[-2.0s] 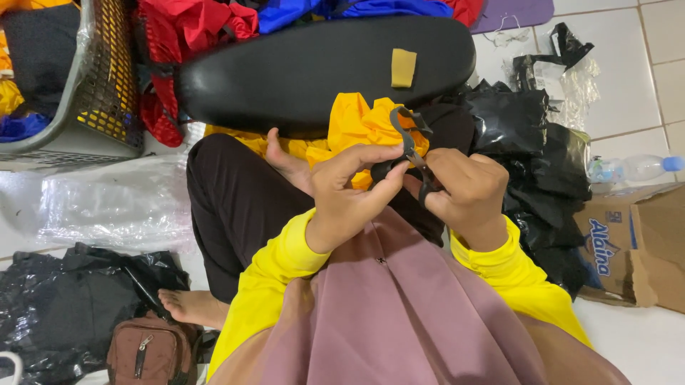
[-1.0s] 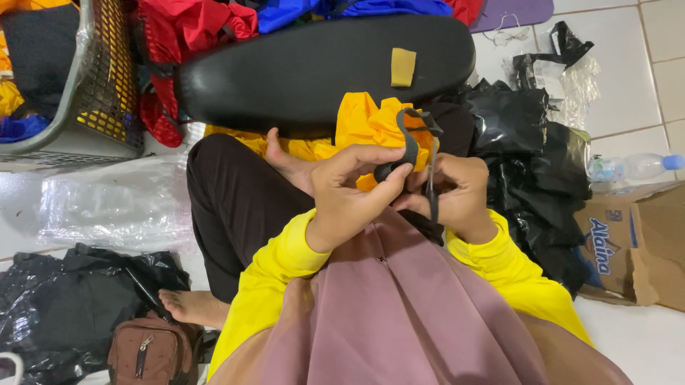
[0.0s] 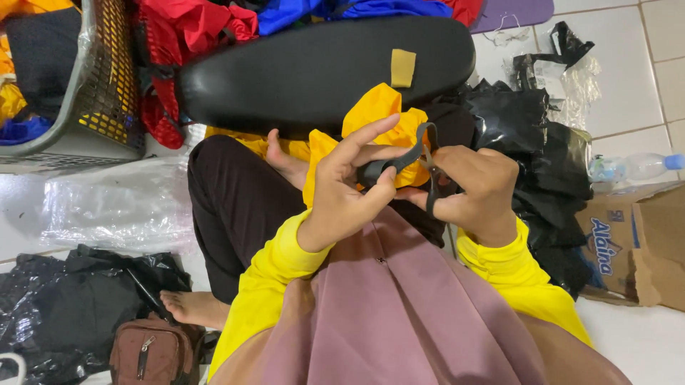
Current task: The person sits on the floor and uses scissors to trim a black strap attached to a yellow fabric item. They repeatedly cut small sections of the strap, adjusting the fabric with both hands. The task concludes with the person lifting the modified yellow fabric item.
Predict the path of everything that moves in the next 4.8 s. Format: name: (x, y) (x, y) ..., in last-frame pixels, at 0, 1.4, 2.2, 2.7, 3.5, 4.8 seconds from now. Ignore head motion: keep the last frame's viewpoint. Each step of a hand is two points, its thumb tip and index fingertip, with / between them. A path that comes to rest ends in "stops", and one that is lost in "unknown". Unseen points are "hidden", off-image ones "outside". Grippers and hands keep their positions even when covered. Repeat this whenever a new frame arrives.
yellow fabric cover with black strap: (387, 133) (387, 133) (380, 121) (378, 118) (403, 148) (412, 213)
black-handled scissors: (431, 173) (426, 176) (428, 165) (434, 155) (476, 169) (487, 176)
left hand: (397, 170)/(395, 114) (393, 165)/(391, 115) (399, 162)/(398, 119) (402, 164)/(398, 117) (402, 170)/(405, 129) (378, 171)/(397, 146)
right hand: (398, 182)/(430, 167) (407, 183)/(427, 171) (443, 173)/(430, 158) (440, 153)/(437, 154) (417, 157)/(445, 159) (447, 196)/(455, 178)

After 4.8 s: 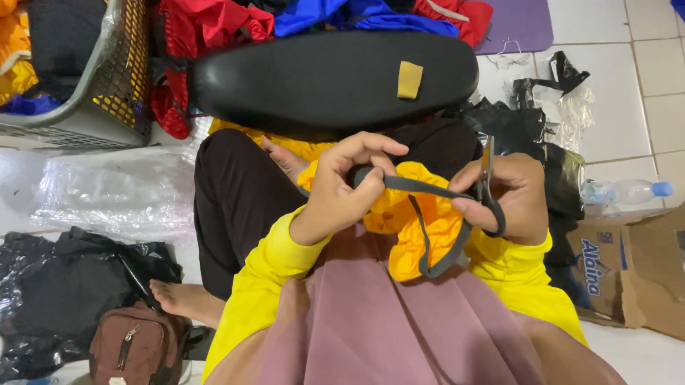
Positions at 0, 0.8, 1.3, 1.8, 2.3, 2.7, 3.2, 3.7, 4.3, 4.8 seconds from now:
yellow fabric cover with black strap: (413, 216) (413, 216) (397, 148) (442, 184) (453, 179) (419, 147) (422, 146) (427, 145) (434, 156) (425, 150)
black-handled scissors: (486, 186) (540, 228) (451, 176) (552, 149) (579, 206) (478, 220) (473, 212) (473, 205) (530, 195) (484, 193)
left hand: (384, 172)/(404, 148) (400, 188)/(415, 191) (402, 161)/(393, 174) (425, 188)/(406, 195) (432, 176)/(413, 176) (434, 187)/(422, 184) (435, 187)/(427, 187) (431, 186)/(427, 185) (437, 186)/(429, 187) (432, 184)/(426, 188)
right hand: (447, 203)/(455, 186) (551, 294)/(487, 226) (417, 170)/(443, 171) (516, 157)/(530, 151) (561, 241)/(539, 196) (468, 262)/(449, 235) (476, 247)/(452, 231) (458, 254)/(448, 224) (465, 203)/(507, 189) (442, 180)/(459, 183)

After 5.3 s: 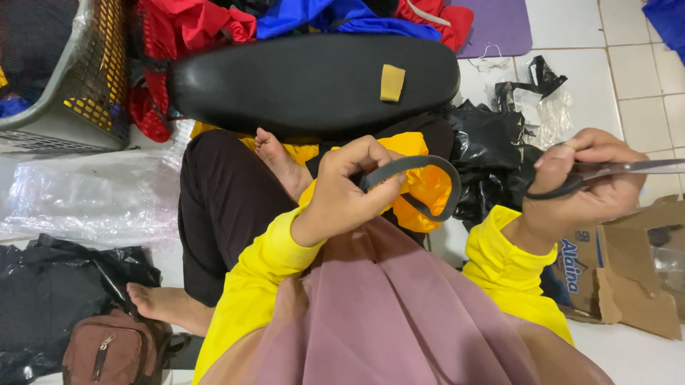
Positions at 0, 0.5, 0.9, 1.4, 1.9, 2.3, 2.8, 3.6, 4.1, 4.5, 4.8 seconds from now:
yellow fabric cover with black strap: (417, 180) (416, 186) (408, 179) (398, 167) (405, 180) (404, 165) (397, 183) (425, 205) (448, 198) (444, 200) (412, 181)
black-handled scissors: (594, 171) (497, 207) (517, 188) (490, 164) (485, 158) (481, 160) (498, 162) (519, 169) (601, 138) (600, 140) (562, 157)
left hand: (401, 174)/(391, 177) (393, 162)/(382, 168) (379, 148)/(372, 155) (360, 143)/(354, 144) (412, 175)/(420, 172) (427, 174)/(423, 177) (191, 86)/(193, 90) (388, 197)/(385, 201) (379, 197)/(410, 180) (378, 206)/(403, 179) (384, 222)/(401, 202)
right hand: (569, 143)/(584, 158) (451, 227)/(459, 193) (471, 190)/(481, 186) (446, 166)/(474, 156) (448, 169)/(464, 162) (441, 170)/(457, 164) (463, 175)/(473, 164) (495, 194)/(501, 175) (589, 162)/(590, 158) (585, 162)/(584, 156) (541, 136)/(559, 153)

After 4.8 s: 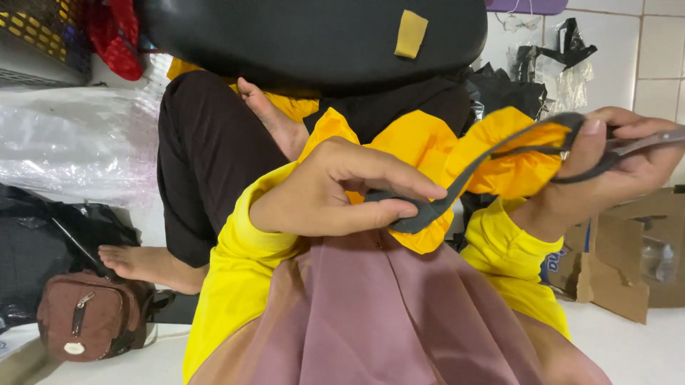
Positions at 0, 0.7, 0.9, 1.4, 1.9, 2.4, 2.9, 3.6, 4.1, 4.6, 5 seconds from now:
yellow fabric cover with black strap: (444, 160) (405, 104) (404, 102) (394, 94) (381, 91) (386, 87) (400, 94) (390, 90) (388, 87) (428, 104) (399, 143)
black-handled scissors: (621, 150) (430, 216) (425, 205) (428, 198) (435, 183) (439, 178) (436, 193) (432, 177) (438, 169) (551, 173) (479, 135)
left hand: (414, 213)/(438, 192) (410, 154)/(420, 138) (413, 153)/(422, 134) (425, 154)/(430, 141) (434, 157)/(437, 141) (432, 150)/(435, 140) (433, 154)/(436, 144) (437, 151)/(443, 141) (437, 149)/(444, 139) (425, 150)/(432, 134) (382, 164)/(385, 167)
right hand: (604, 122)/(615, 143) (384, 215)/(417, 184) (385, 197)/(412, 181) (390, 177)/(419, 162) (413, 159)/(429, 158) (411, 162)/(431, 156) (393, 175)/(432, 176) (412, 160)/(430, 169) (426, 159)/(438, 172) (496, 167)/(514, 158) (447, 137)/(467, 98)

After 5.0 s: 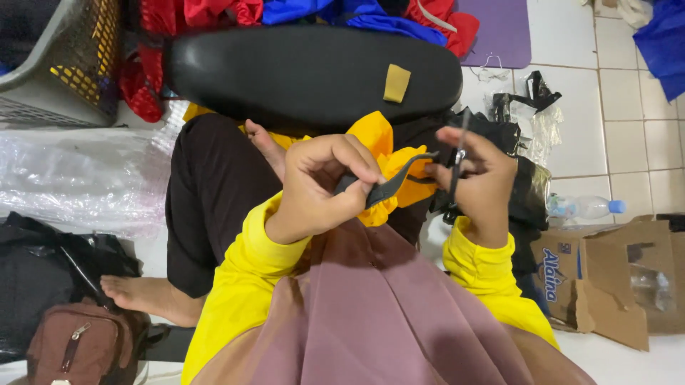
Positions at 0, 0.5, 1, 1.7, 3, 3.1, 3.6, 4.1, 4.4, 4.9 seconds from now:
yellow fabric cover with black strap: (385, 160) (468, 129) (391, 136) (421, 200) (343, 146) (352, 142) (381, 166) (393, 159) (384, 157) (384, 153)
black-handled scissors: (458, 163) (597, 163) (475, 154) (573, 197) (442, 190) (447, 182) (482, 190) (498, 162) (493, 188) (507, 189)
left hand: (372, 178)/(374, 180) (391, 204)/(382, 133) (395, 182)/(390, 181) (336, 135)/(345, 166) (432, 198)/(426, 150) (429, 198)/(417, 151) (412, 187)/(402, 205) (435, 217)/(436, 182) (444, 230)/(439, 176) (436, 211)/(437, 182)
right hand: (431, 165)/(444, 132) (567, 131)/(572, 147) (450, 135)/(471, 137) (561, 228)/(582, 161) (408, 201)/(503, 131) (409, 195)/(503, 133) (452, 211)/(470, 166) (456, 164)/(510, 137) (444, 213)/(501, 161) (465, 209)/(512, 167)

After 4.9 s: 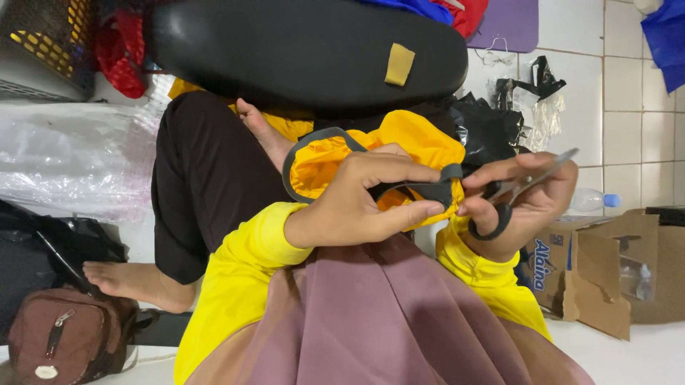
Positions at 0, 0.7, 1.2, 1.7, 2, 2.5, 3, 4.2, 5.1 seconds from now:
yellow fabric cover with black strap: (385, 144) (375, 130) (323, 88) (231, 46) (305, 64) (347, 105) (347, 107) (340, 107) (340, 105)
black-handled scissors: (516, 188) (470, 154) (416, 124) (408, 206) (382, 209) (392, 218) (444, 181) (421, 185) (421, 172)
left hand: (440, 210)/(442, 178) (415, 157)/(411, 153) (328, 73)/(302, 61) (291, 39)/(275, 20) (329, 86)/(352, 90) (391, 134)/(406, 110) (393, 142)/(403, 111) (398, 145)/(405, 112) (400, 146)/(408, 111)
right hand: (470, 207)/(522, 164) (439, 152)/(472, 137) (386, 125)/(415, 119) (403, 226)/(419, 219) (387, 220)/(393, 223) (391, 239)/(398, 226) (438, 201)/(446, 184) (404, 198)/(435, 174) (409, 184)/(433, 164)

